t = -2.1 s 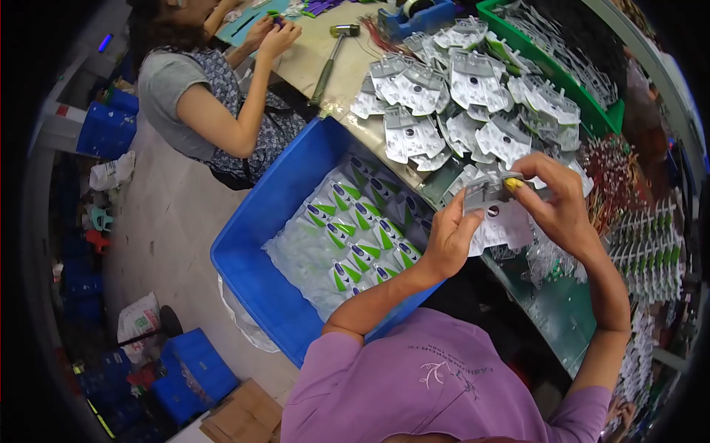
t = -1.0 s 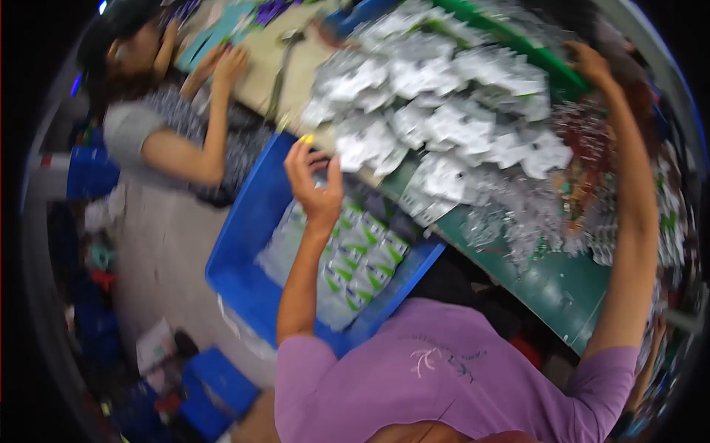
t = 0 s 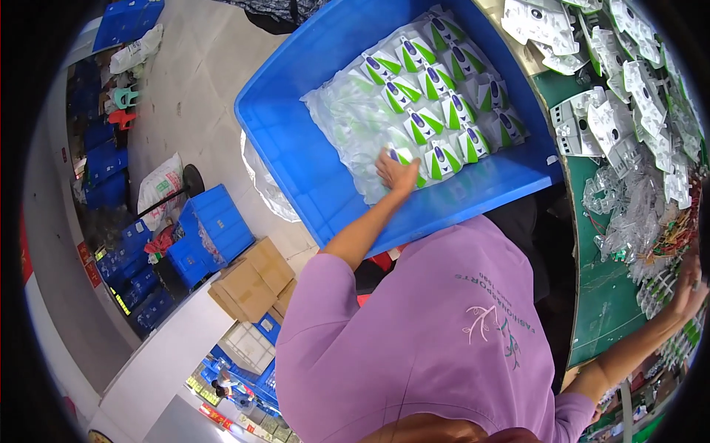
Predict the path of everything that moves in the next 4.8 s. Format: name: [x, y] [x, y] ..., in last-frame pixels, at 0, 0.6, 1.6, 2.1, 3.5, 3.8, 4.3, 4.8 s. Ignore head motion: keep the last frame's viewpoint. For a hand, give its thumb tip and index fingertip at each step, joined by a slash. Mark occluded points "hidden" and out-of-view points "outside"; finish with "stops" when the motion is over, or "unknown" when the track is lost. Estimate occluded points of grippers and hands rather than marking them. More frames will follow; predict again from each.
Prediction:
white and green plastic shell: [399, 157] [397, 164] [561, 183] [587, 157] [629, 57] [632, 27] hidden hidden
left hand: [417, 161]/[382, 150] [418, 172]/[385, 148] [562, 174]/[578, 152] [594, 148]/[603, 134] [618, 13]/[623, 29] unknown
right hand: [700, 265]/[701, 223] [631, 246]/[638, 219] unknown

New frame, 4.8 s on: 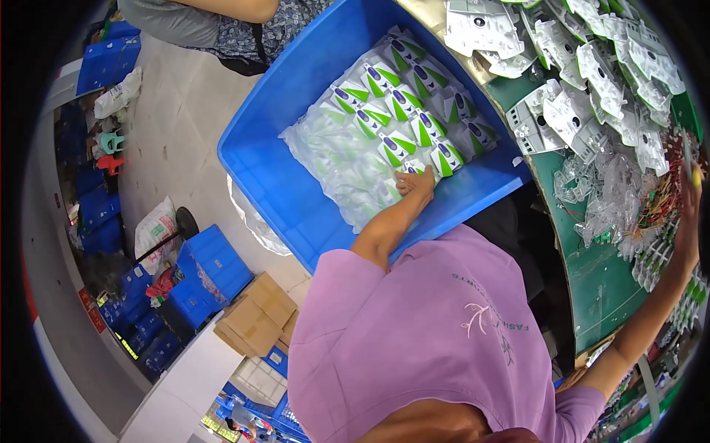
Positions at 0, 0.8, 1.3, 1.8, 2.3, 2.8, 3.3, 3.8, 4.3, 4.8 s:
white and green plastic shell: [414, 168] [400, 139] [390, 143] [501, 223] [515, 209] [543, 184] [569, 180] [627, 169] [675, 126] [677, 115]
white and green plastic shell: [396, 147] [400, 156] [402, 160] [534, 216] [588, 192] hidden hidden hidden hidden hidden
gray plastic insert: [688, 155] [593, 213] [581, 230] [538, 183] [591, 146] hidden hidden hidden hidden hidden
gray plastic insert: hidden hidden hidden hidden hidden hidden hidden [612, 130] [673, 97] hidden
left hand: [431, 170]/[392, 175] [409, 145]/[377, 148] [402, 143]/[372, 144] [487, 221]/[528, 164] [501, 186]/[523, 160] [526, 155]/[544, 137] [554, 146]/[564, 149] [610, 153]/[610, 131] [616, 182]/[617, 171] [476, 138]/[476, 135]
right hand: [696, 187]/[695, 165] [616, 212]/[614, 207] [600, 228]/[600, 220] [545, 182]/[544, 175] [592, 153]/[591, 139] unknown

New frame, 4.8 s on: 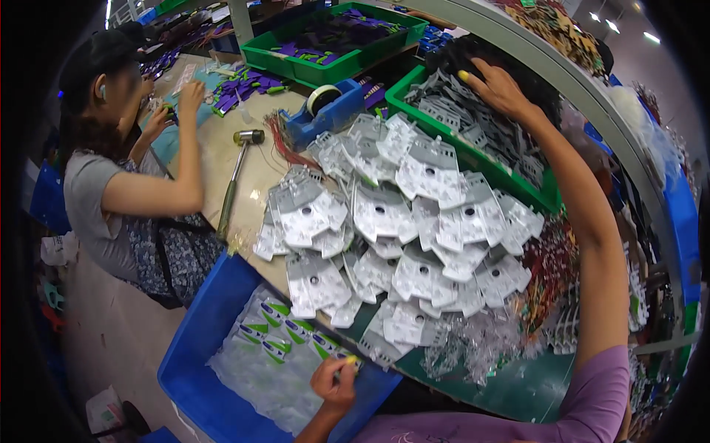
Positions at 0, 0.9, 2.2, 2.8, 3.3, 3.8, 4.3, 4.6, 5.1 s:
left hand: [348, 364]/[346, 363] [292, 349]/[299, 354] [286, 363]/[295, 367] [283, 366]/[292, 370] [252, 248]/[251, 250] [235, 197]/[242, 196] [223, 197]/[244, 190] [215, 208]/[238, 199] [219, 219]/[248, 213]
right hand: [463, 77]/[472, 59] [488, 82]/[500, 91] [488, 71]/[503, 70] [500, 100]/[516, 102] [443, 53]/[451, 41] [474, 81]/[480, 80] [483, 90]/[482, 83] [400, 52]/[401, 50] [413, 75]/[406, 73]

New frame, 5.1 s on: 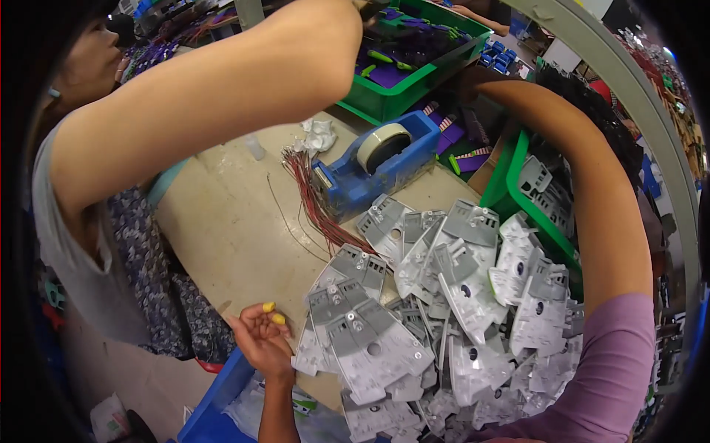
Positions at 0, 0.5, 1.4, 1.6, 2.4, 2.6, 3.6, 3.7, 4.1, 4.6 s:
white and green plastic shell: hidden hidden hidden hidden [264, 374] [273, 385] outside outside outside outside
white and green plastic shell: hidden hidden hidden hidden [304, 389] [304, 389] outside outside [504, 388] [513, 344]
gray plastic insert: hidden hidden hidden hidden outside outside outside outside [495, 350] [516, 281]
left hand: [226, 320]/[263, 307] [232, 325]/[266, 318] [257, 300]/[273, 303] [255, 286]/[279, 290] [279, 366]/[252, 378] [290, 381]/[257, 389] outside outside outside/[455, 442] outside/[479, 423]
right hand: [465, 96]/[454, 91] [454, 112]/[447, 106] [443, 83]/[441, 78] [544, 88]/[527, 78] outside outside outside outside [537, 381]/[536, 365] [628, 234]/[630, 219]

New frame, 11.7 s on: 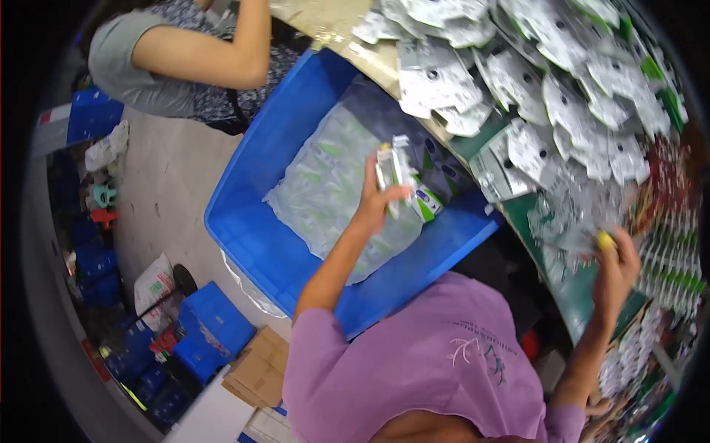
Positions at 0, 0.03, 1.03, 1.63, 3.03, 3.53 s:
white and green plastic shell: [386, 177] [394, 193] [524, 229] [572, 210] hidden hidden
white and green plastic shell: [403, 168] [417, 184] [628, 35] hidden hidden hidden
gray plastic insert: [577, 240] [560, 237] hidden hidden hidden hidden
white and green plastic shell: hidden hidden hidden hidden [422, 171] [399, 167]
left hand: [403, 174]/[380, 145] [408, 200]/[397, 155] [524, 236]/[548, 180] [572, 201]/[571, 162] [423, 178]/[410, 165] [414, 166]/[386, 170]
right hand: [609, 249]/[608, 234] [589, 240]/[588, 225] unknown

